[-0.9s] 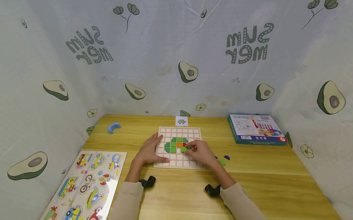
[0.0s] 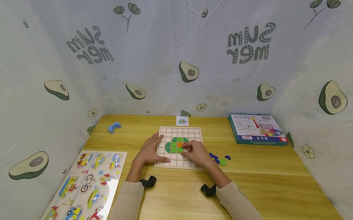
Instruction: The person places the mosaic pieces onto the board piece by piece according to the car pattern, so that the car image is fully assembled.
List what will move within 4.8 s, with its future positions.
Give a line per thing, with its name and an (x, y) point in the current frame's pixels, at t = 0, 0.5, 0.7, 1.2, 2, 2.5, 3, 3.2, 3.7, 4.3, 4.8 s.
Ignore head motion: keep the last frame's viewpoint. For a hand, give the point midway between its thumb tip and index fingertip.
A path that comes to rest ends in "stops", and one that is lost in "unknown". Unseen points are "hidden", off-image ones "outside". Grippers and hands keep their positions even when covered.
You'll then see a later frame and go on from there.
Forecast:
light green square tile: (223, 163) (223, 163) (223, 163) (223, 163) (223, 163) (223, 158) (223, 158) (223, 157) (218, 151) (205, 148) (195, 149)
right hand: (187, 152) (188, 152) (191, 151) (208, 150) (228, 157) (231, 157) (231, 159) (231, 158) (227, 153) (213, 150) (203, 151)

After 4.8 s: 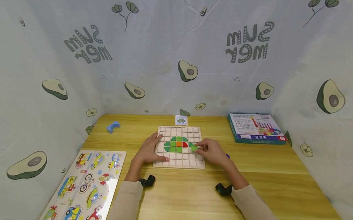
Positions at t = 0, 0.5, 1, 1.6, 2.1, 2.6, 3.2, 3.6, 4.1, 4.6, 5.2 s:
light green square tile: (194, 148) (188, 150) stops
right hand: (202, 150) (195, 152) (193, 151) (193, 151) (201, 151) (212, 151) stops

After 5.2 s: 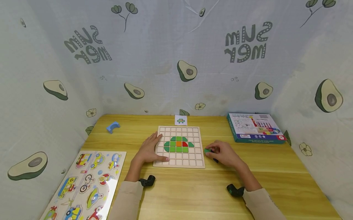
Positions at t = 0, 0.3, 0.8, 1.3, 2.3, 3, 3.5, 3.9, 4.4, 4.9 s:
dark green quarter-circle tile: (207, 151) (203, 149) (196, 148) (193, 148) stops
right hand: (212, 153) (209, 151) (201, 151) (198, 151) (199, 150) (216, 151) (224, 153) (225, 155) stops

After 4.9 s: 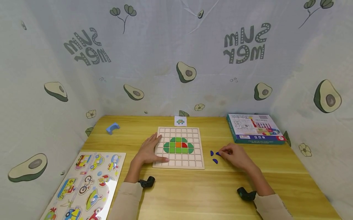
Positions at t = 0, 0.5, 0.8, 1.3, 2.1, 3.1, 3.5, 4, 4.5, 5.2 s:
blue semicircle tile: (218, 153) (218, 153) (217, 151) (207, 149) (182, 151) (172, 154) stops
right hand: (226, 154) (226, 155) (225, 153) (215, 151) (189, 153) (178, 156) (178, 156) (187, 154) (207, 151) (219, 152)

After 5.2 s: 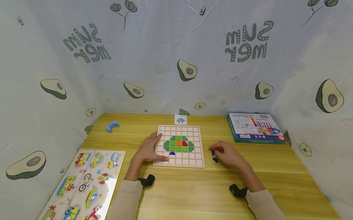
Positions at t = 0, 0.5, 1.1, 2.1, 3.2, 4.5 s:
blue semicircle tile: (213, 152) (213, 152) (210, 149) (187, 150) (172, 155) (172, 156)
right hand: (219, 152) (221, 154) (217, 152) (195, 153) (178, 158) (205, 153)

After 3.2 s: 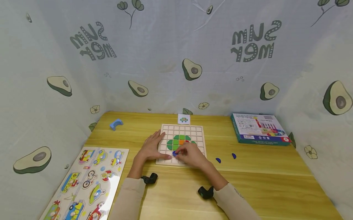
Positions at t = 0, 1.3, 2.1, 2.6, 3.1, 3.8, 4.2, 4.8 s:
blue semicircle tile: (234, 156) (234, 156) (234, 154) (235, 154) (232, 152) (214, 148) (202, 148) (191, 151)
right hand: (182, 157) (208, 153) (237, 154) (242, 157) (239, 154) (221, 151) (209, 150) (197, 154)

